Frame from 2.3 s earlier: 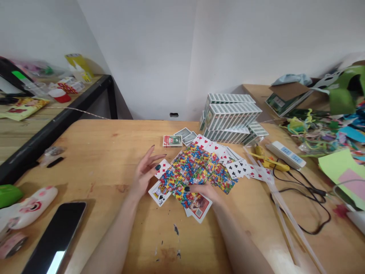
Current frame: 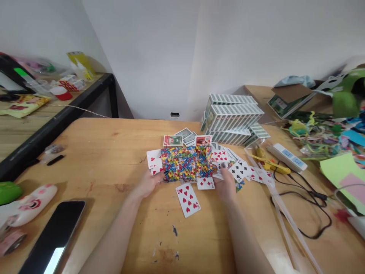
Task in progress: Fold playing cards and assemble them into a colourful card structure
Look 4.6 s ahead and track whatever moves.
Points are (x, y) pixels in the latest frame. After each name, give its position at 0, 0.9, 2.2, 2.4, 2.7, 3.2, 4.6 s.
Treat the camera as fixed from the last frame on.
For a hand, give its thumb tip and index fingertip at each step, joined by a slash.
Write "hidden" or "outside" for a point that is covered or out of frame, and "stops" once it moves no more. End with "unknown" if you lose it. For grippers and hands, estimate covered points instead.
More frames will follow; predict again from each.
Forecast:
right hand: (222, 166)/(214, 165) (216, 172)/(203, 174) (226, 165)/(205, 170) (220, 165)/(205, 170) (212, 169)/(200, 175) (215, 168)/(206, 173) (211, 167)/(209, 178)

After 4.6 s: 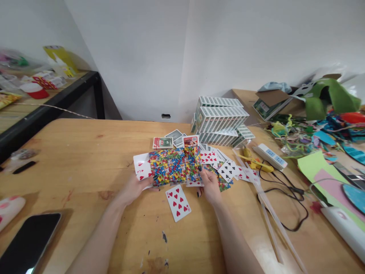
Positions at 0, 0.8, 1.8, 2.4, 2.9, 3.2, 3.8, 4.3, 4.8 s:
colourful playing card structure: (174, 166) (169, 157) (178, 163) stops
right hand: (200, 169)/(199, 180) (187, 176)/(189, 179) (179, 180)/(182, 189) (174, 180)/(174, 191) (172, 185)/(169, 196) (174, 184)/(170, 194) (177, 180)/(171, 189) (180, 177)/(180, 192) (177, 179)/(178, 193)

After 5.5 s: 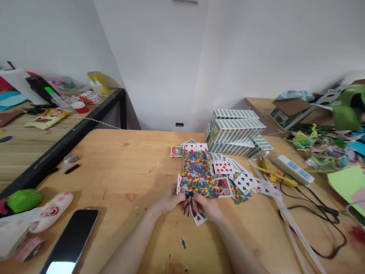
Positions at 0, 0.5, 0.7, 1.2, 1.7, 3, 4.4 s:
left hand: (187, 199)/(188, 204) (188, 201)/(189, 206) (190, 201)/(192, 206) (188, 202)/(188, 204) (185, 202)/(185, 205) (189, 189)/(186, 201) (190, 191)/(187, 204)
right hand: (192, 194)/(193, 209) (192, 195)/(193, 209) (193, 194)/(194, 208) (192, 197)/(193, 207) (190, 195)/(192, 209) (189, 196)/(189, 210) (197, 201)/(190, 203)

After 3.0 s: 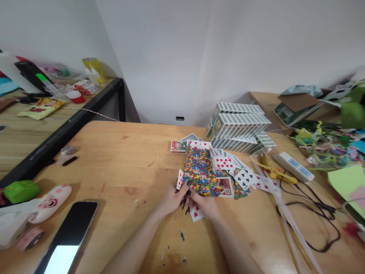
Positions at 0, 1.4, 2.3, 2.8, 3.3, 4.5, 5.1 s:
colourful playing card structure: (200, 171) (199, 173) (193, 170) stops
left hand: (190, 184)/(186, 195) (190, 186)/(186, 199) (191, 191)/(186, 195) (188, 196)/(187, 202) (188, 184)/(180, 197) (188, 186)/(180, 197) (190, 192)/(183, 199)
right hand: (189, 191)/(189, 204) (197, 196)/(190, 198) (195, 187)/(190, 197) (193, 188)/(196, 206) (195, 189)/(193, 196) (196, 193)/(194, 197) (195, 187)/(193, 195)

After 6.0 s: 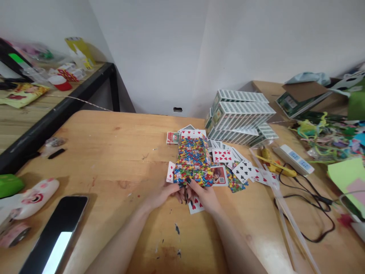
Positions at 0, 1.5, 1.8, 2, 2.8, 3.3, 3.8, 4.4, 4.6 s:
colourful playing card structure: (193, 161) (174, 193) (170, 165) (178, 154) (185, 156) (190, 155) (186, 157) (189, 156) (184, 159)
left hand: (182, 186)/(187, 193) (150, 159)/(157, 161) (154, 167)/(161, 158) (162, 179)/(170, 160) (169, 173)/(173, 167) (176, 196)/(183, 166) (184, 185)/(181, 174) (180, 179)/(181, 178) (178, 181)/(167, 157)
right hand: (190, 181)/(189, 195) (206, 182)/(205, 180) (198, 179)/(197, 174) (197, 177)/(195, 173) (196, 175)/(195, 172) (198, 176)/(200, 173) (191, 182)/(189, 178) stops

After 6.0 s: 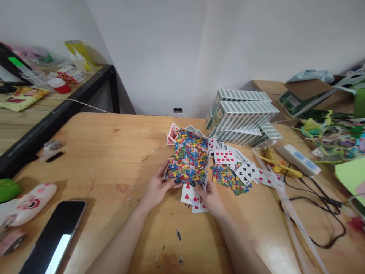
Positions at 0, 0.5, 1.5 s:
colourful playing card structure: (189, 158) (189, 159) (193, 192)
left hand: (177, 179)/(170, 158) (177, 177)/(170, 158) (170, 188)/(173, 174)

